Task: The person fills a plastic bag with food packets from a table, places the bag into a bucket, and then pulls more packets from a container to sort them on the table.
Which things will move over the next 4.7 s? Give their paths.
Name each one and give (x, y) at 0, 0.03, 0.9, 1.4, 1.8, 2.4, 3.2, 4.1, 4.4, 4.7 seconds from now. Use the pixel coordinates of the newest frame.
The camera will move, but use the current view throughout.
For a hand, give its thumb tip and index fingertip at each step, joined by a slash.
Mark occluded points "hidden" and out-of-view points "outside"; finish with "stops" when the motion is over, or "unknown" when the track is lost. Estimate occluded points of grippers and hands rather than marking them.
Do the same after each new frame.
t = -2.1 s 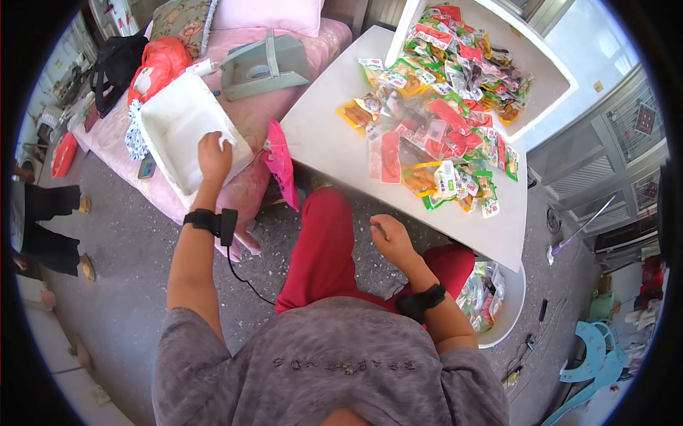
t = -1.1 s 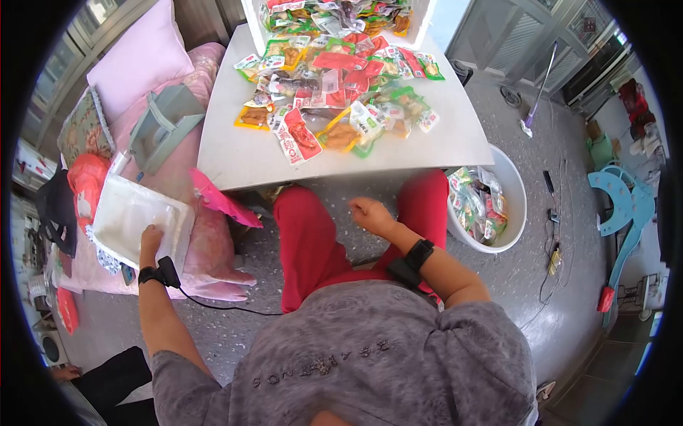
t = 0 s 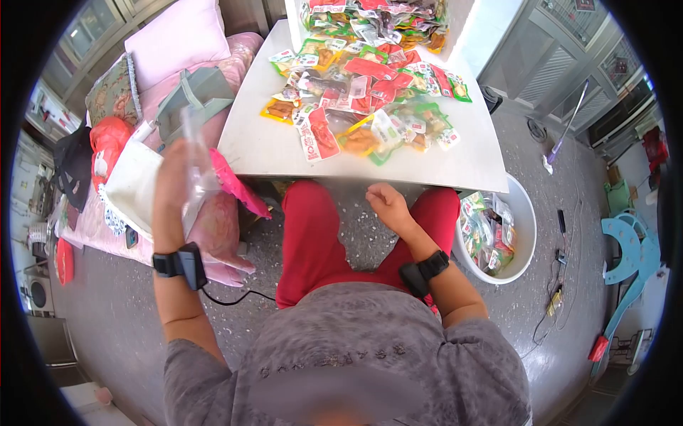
clear zip plastic bag: (196, 165) (214, 166) (358, 164) (360, 168) (364, 171) (368, 176) (371, 177) (377, 187) (366, 196) (342, 186)
left hand: (185, 146)/(197, 145) (201, 145)/(210, 147) (345, 160)/(342, 167) (346, 160)/(348, 167) (349, 163)/(352, 169) (353, 165)/(357, 173) (356, 169)/(359, 177) (369, 189)/(369, 186) (355, 189)/(355, 191) (312, 176)/(310, 175)
right hand: (370, 197)/(370, 191) (369, 195)/(368, 190) (363, 161)/(354, 163) (368, 161)/(359, 168) (371, 162)/(363, 171) (375, 164)/(367, 174) (379, 167)/(371, 175) (373, 190)/(375, 189) (368, 194)/(368, 195) (361, 183)/(361, 185)

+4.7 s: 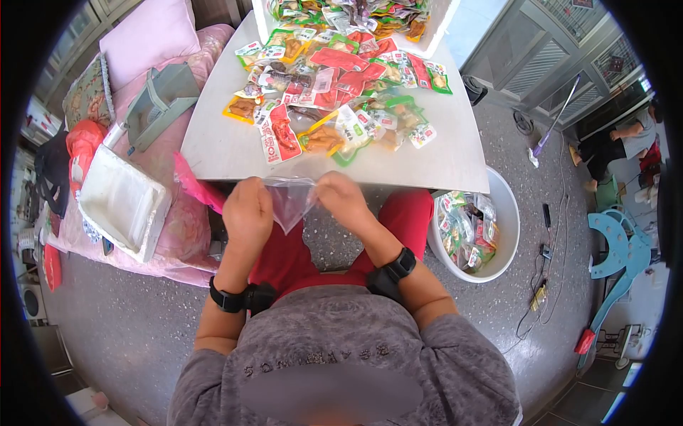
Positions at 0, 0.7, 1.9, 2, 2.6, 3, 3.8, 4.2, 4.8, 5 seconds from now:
clear zip plastic bag: (289, 200) (237, 144) (252, 158) (252, 160) (254, 161) (252, 155) (252, 160) stops
red and white snack packet: (280, 133) (280, 133) (320, 135) (320, 136) (296, 159) (254, 156) (243, 167) stops
red and white snack packet: (357, 80) (357, 80) (357, 80) (357, 80) (357, 80) (357, 80) (358, 76) (357, 95) (329, 130) (329, 129)
left hand: (261, 188)/(259, 186) (257, 163)/(255, 165) (281, 148)/(279, 150) (285, 148)/(284, 149) (293, 149)/(290, 150) (295, 140)/(291, 141) (294, 147)/(292, 147) stops
right hand: (317, 191)/(317, 194) (273, 151)/(275, 149) (332, 137)/(338, 131) (330, 139)/(336, 133) (314, 152)/(312, 157) (287, 156)/(282, 160) (357, 87)/(368, 83) (363, 103)/(362, 98) (363, 133)/(354, 119) (360, 130)/(354, 121)

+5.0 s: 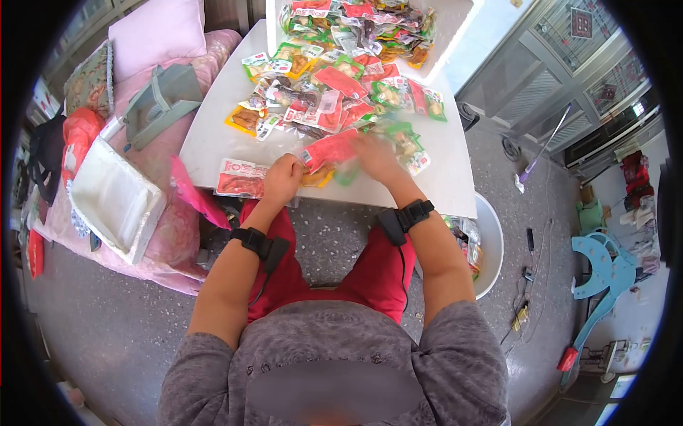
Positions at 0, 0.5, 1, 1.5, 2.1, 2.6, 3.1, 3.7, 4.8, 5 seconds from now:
red and white snack packet: (331, 149) (354, 138) (363, 132) (317, 152) (332, 144) (325, 169) (254, 166) (243, 161) stops
left hand: (298, 165)/(294, 165) (297, 164)/(294, 164) (297, 164)/(295, 164) (299, 165)/(295, 164) (295, 163)/(292, 163) (293, 164)/(288, 163) (298, 162)/(293, 159) (285, 156)/(282, 157) (288, 161)/(286, 161) (289, 161)/(286, 161)
right hand: (360, 152)/(355, 143) (382, 129)/(374, 124) (370, 148)/(365, 139) (347, 142)/(359, 136) (361, 136)/(364, 132) (353, 160)/(355, 159) (298, 171)/(294, 167) (303, 153)/(300, 148) (328, 109)/(341, 104) (329, 108)/(338, 106)

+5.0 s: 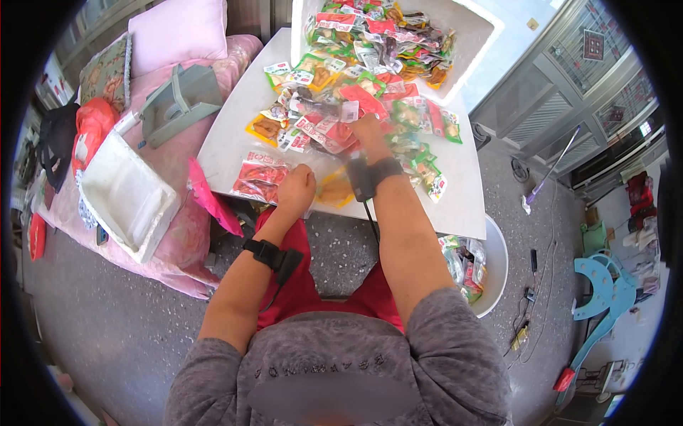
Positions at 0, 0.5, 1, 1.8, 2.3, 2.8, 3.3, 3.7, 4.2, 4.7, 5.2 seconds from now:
clear zip plastic bag: (270, 176) (271, 178) (271, 178) (271, 178) (271, 176) (273, 175) (276, 177) (277, 176) (274, 177) (289, 184) (294, 179)
red and white snack packet: (328, 132) (340, 168) (345, 172) (337, 169) (351, 174) (351, 179) (330, 171) (275, 169) (268, 174) hidden hidden
left hand: (310, 175)/(307, 175) (310, 174)/(307, 174) (310, 175)/(307, 176) (311, 175)/(307, 175) (311, 167)/(307, 168) (308, 155)/(304, 156) (317, 156)/(311, 156) (322, 160)/(316, 160) (316, 165)/(310, 164) (313, 159)/(318, 151) (314, 158)/(315, 157)
right hand: (350, 124)/(359, 123) (342, 181)/(340, 179) (348, 191)/(346, 187) (360, 151)/(363, 149) (379, 161)/(386, 153) (377, 166)/(385, 156) (353, 158)/(360, 151) (314, 186)/(313, 178) (306, 183)/(299, 175) (316, 219)/(314, 211) (310, 217)/(316, 206)

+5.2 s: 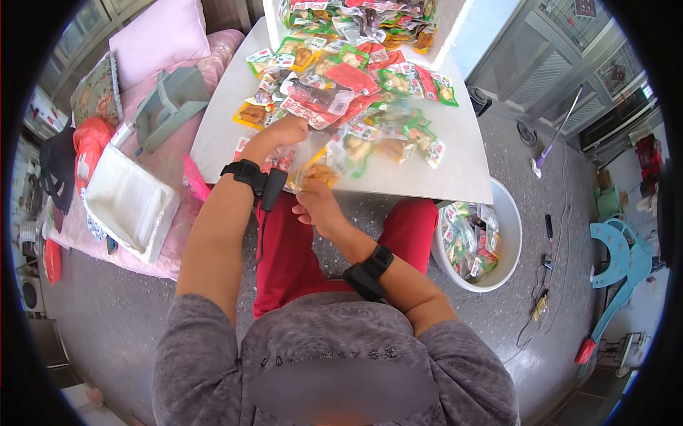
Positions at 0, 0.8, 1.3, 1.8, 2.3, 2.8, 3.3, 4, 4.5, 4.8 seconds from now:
clear zip plastic bag: (282, 160) (263, 182) (276, 210) (314, 224) (317, 225) (306, 228) (325, 229) (359, 223) (434, 226) (504, 242)
left hand: (300, 136)/(302, 135) (226, 150)/(220, 144) (229, 189)/(224, 183) (258, 215)/(263, 208) (265, 216)/(270, 218) (262, 207)/(275, 205) (286, 202)/(292, 202) (323, 188)/(327, 190) (333, 198)/(338, 194) (322, 197)/(326, 198)
right hand: (299, 194)/(306, 184) (312, 179)/(316, 166) (322, 198)/(320, 195) (347, 202)/(341, 205) (368, 204)/(360, 205) (359, 220)/(357, 219) (376, 226)/(378, 224) (412, 226)/(413, 225) (468, 233)/(466, 231) (529, 241)/(525, 241)

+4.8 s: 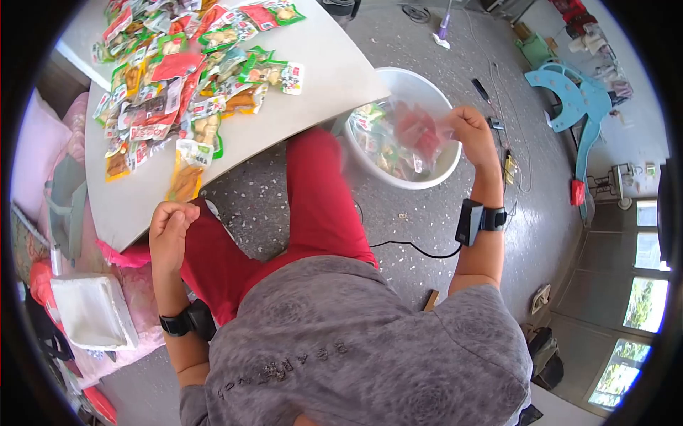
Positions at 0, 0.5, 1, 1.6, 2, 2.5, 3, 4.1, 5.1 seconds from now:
clear zip plastic bag: (416, 133) (419, 149) (421, 121) (392, 119) stops
yellow and white snack packet: (189, 171) (189, 171) (189, 171) (189, 171) (186, 172) (191, 177) (203, 186) (160, 172) (165, 167)
left hand: (178, 212)/(183, 211) (203, 218)/(205, 218) (207, 216)/(208, 215) (203, 208)/(207, 202) (180, 197)/(190, 200) (179, 202)/(179, 190) (187, 216)/(183, 201) (130, 210)/(122, 210) (107, 311)/(107, 313)
right hand: (449, 118)/(445, 120) (438, 141)/(436, 141) (434, 106)/(435, 109) (365, 159)/(365, 157) (343, 152)/(342, 150) (275, 157)/(272, 148) (223, 173)/(219, 174) (163, 168)/(151, 152) (186, 262)/(181, 259)

